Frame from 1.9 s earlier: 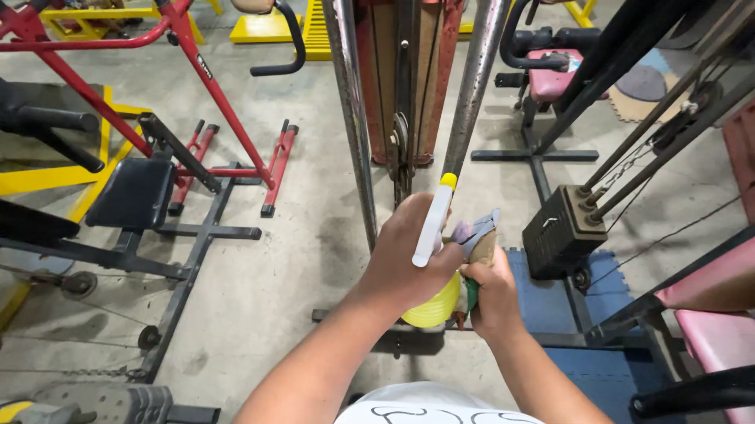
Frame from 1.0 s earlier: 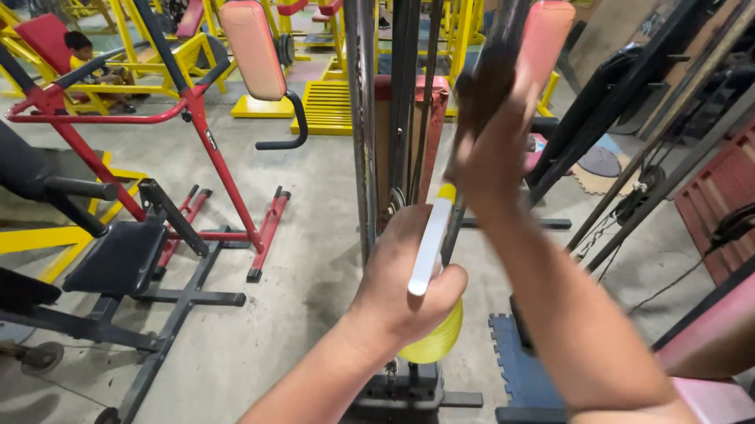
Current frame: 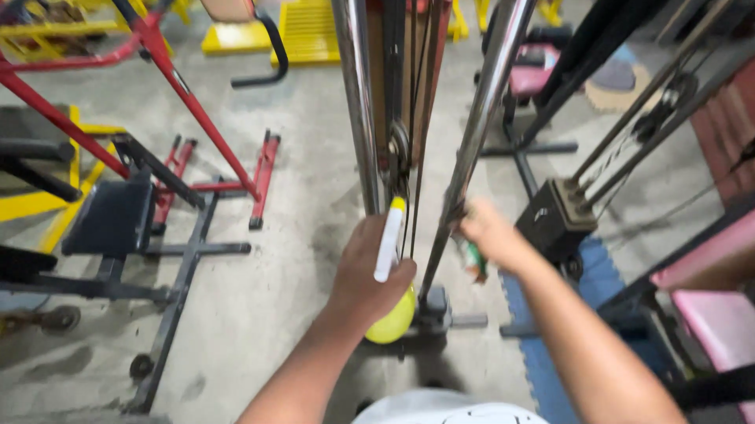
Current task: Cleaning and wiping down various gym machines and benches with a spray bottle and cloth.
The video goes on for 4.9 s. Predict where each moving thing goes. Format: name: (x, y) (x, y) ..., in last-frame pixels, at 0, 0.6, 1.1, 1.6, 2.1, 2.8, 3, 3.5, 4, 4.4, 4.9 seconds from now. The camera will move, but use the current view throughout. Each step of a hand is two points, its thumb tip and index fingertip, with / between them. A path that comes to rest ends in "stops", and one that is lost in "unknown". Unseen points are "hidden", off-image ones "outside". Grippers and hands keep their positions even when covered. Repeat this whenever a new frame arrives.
yellow spray bottle with white trigger head: (389, 278) (385, 303) (382, 309) (390, 310) (411, 308) (412, 302) (410, 299) (412, 292) (373, 278) (352, 281) (332, 274)
multicolored patchwork cleaning cloth: (468, 239) (439, 194) (424, 257) (424, 268) (485, 234) (502, 68) (490, 65) (442, 214) (434, 320) (419, 322) (400, 305)
left hand: (401, 262)/(394, 220) (397, 289)/(392, 256) (390, 299)/(387, 268) (401, 304)/(397, 267) (424, 301)/(429, 266) (426, 292)/(426, 248) (427, 290)/(424, 247) (430, 282)/(432, 241) (383, 261)/(377, 223) (357, 263)/(348, 226) (345, 255)/(333, 211)
right hand: (458, 227)/(450, 215) (439, 201)/(476, 172) (420, 262)/(441, 240) (424, 262)/(428, 250) (499, 253)/(494, 226) (539, 57)/(558, 22) (471, 73)/(533, 31) (437, 230)/(452, 205) (411, 305)/(412, 294) (391, 305)/(389, 292) (384, 280)/(378, 255)

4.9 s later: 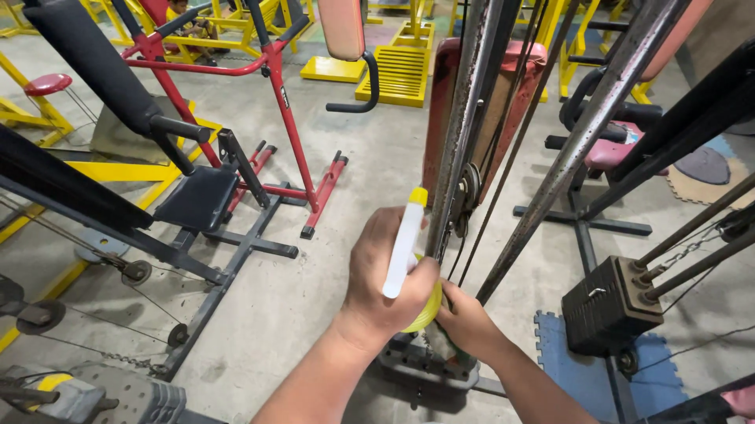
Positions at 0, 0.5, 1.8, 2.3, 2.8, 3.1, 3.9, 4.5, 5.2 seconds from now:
yellow spray bottle with white trigger head: (405, 271) (399, 251) (398, 294) (401, 306) (392, 311) (393, 313) (428, 342) (398, 318) (390, 319)
multicolored patchwork cleaning cloth: (440, 332) (445, 330) (437, 224) (451, 109) (437, 111) (423, 218) (453, 269) (454, 135) (421, 255)
left hand: (418, 258)/(418, 218) (410, 245)/(412, 204) (412, 282)/(407, 239) (413, 294)/(412, 250) (403, 301)/(399, 257) (404, 303)/(401, 260) (446, 352)/(463, 295) (415, 314)/(412, 262) (404, 320)/(409, 275)
right hand: (431, 304)/(428, 280) (428, 298)/(431, 286) (423, 234)/(452, 209) (450, 118)/(491, 81) (416, 152)/(405, 130) (408, 233)/(407, 221) (472, 269)/(473, 231) (467, 137)/(509, 110) (415, 257)/(449, 232)

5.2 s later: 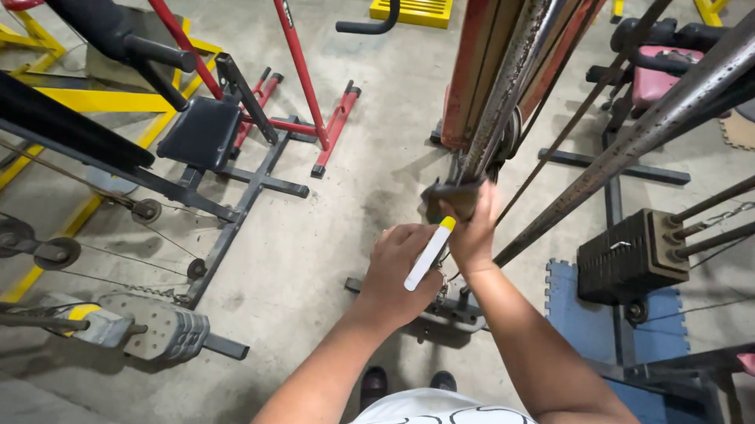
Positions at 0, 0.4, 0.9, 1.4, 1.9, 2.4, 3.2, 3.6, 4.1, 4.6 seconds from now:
yellow spray bottle with white trigger head: (419, 273) (415, 275) (411, 269) (409, 288) (417, 281) (421, 282) (430, 283) (426, 285) (404, 287) (409, 284)
multicolored patchwork cleaning cloth: (452, 200) (449, 211) (461, 187) (439, 243) (440, 234) (474, 141) (465, 198) (528, 155) (458, 178) (482, 117)
left hand: (434, 275)/(442, 226) (433, 275)/(435, 225) (423, 273)/(421, 227) (417, 291)/(418, 256) (426, 284)/(428, 248) (436, 280)/(438, 228) (446, 282)/(435, 210) (443, 288)/(438, 210) (418, 284)/(407, 218) (423, 283)/(413, 214)
right hand: (445, 202)/(487, 175) (444, 210)/(454, 199) (451, 184)/(485, 160) (432, 241)/(451, 231) (437, 235)/(441, 217) (457, 136)/(491, 109) (460, 207)/(481, 177) (497, 173)/(519, 144) (444, 182)/(483, 156) (465, 128)/(525, 82)

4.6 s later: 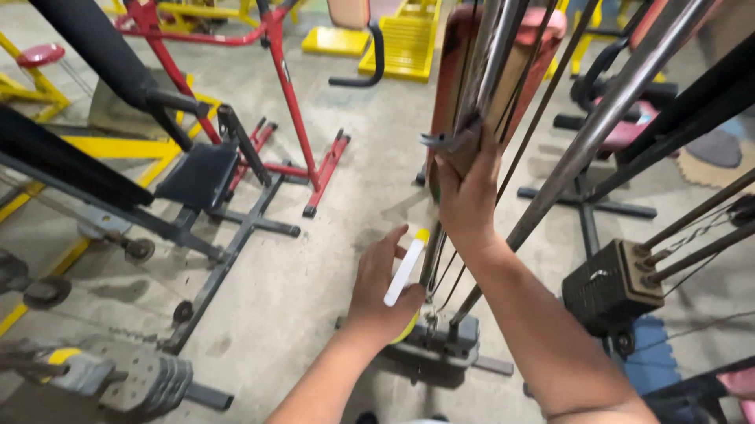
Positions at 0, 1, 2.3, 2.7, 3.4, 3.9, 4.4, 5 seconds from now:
yellow spray bottle with white trigger head: (400, 291) (404, 229) (399, 137) (341, 249) (212, 275) (150, 240) (152, 210) (181, 162)
multicolored patchwork cleaning cloth: (455, 150) (463, 57) outside (373, 68) (308, 184) (253, 184) (253, 109) (216, 97)
left hand: (412, 291)/(402, 229) (417, 218)/(412, 159) (424, 96)/(406, 53) (356, 228)/(334, 192) (220, 257)/(199, 236) (158, 228)/(141, 202) (163, 199)/(146, 177) (187, 152)/(169, 135)
right hand: (442, 159)/(486, 122) (466, 59)/outside outside (380, 16)/outside (303, 149)/(294, 153) (231, 189)/(230, 184) (214, 122)/(228, 113) (202, 95)/(203, 80)

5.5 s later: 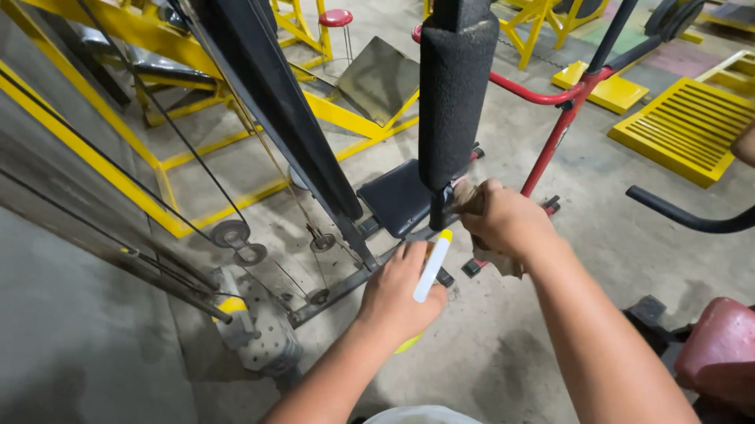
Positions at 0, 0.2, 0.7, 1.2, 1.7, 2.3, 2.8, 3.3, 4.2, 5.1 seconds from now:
yellow spray bottle with white trigger head: (421, 293) (418, 291) (416, 289) (418, 293) (407, 292) (396, 297) (399, 301) (399, 303) (397, 301) (406, 297)
multicolored patchwork cleaning cloth: (484, 224) (511, 219) (519, 228) (559, 230) (518, 240) (487, 223) (505, 230) (505, 229) (484, 226) (512, 237)
left hand: (434, 283)/(430, 250) (431, 281)/(430, 248) (431, 278)/(432, 251) (435, 281)/(431, 259) (425, 280)/(419, 252) (412, 286)/(409, 260) (414, 291)/(413, 264) (413, 295)/(414, 266) (416, 293)/(415, 259) (424, 291)/(424, 263)
right hand: (462, 224)/(481, 206) (475, 216)/(478, 188) (512, 206)/(515, 199) (560, 212)/(574, 199) (444, 236)/(474, 192) (450, 210)/(459, 206) (464, 204)/(471, 193) (472, 203)/(478, 187) (466, 213)/(462, 198) (471, 207)/(483, 191)

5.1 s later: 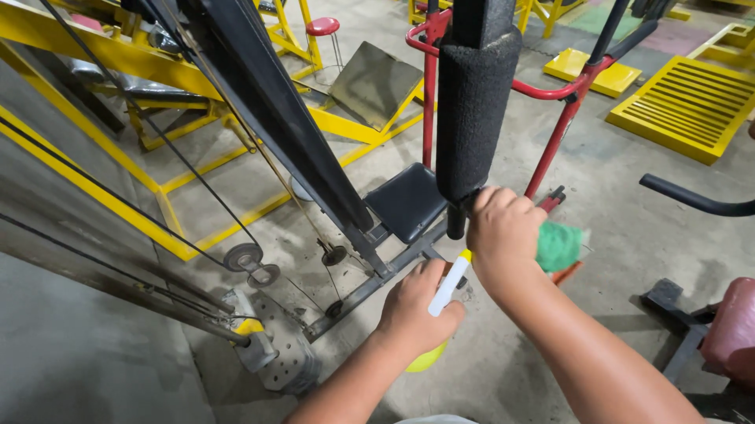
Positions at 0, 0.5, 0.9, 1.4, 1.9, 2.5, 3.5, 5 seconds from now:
yellow spray bottle with white trigger head: (436, 310) (434, 313) (435, 318) (452, 319) (496, 326) (527, 323) (572, 328) (691, 208)
multicolored patchwork cleaning cloth: (537, 236) (500, 225) (504, 227) (492, 218) (566, 306) (658, 336) (745, 401) outside
left hand: (455, 302)/(451, 272) (451, 306)/(446, 279) (452, 310)/(446, 287) (469, 314)/(469, 283) (513, 326)/(520, 289) (540, 327)/(550, 285) (582, 336)/(603, 297) (702, 207)/(711, 183)
right hand: (490, 209)/(501, 191) (470, 218)/(477, 211) (477, 218)/(477, 206) (483, 231)/(501, 197) (567, 287)/(559, 271) (706, 325)/(677, 300) outside outside

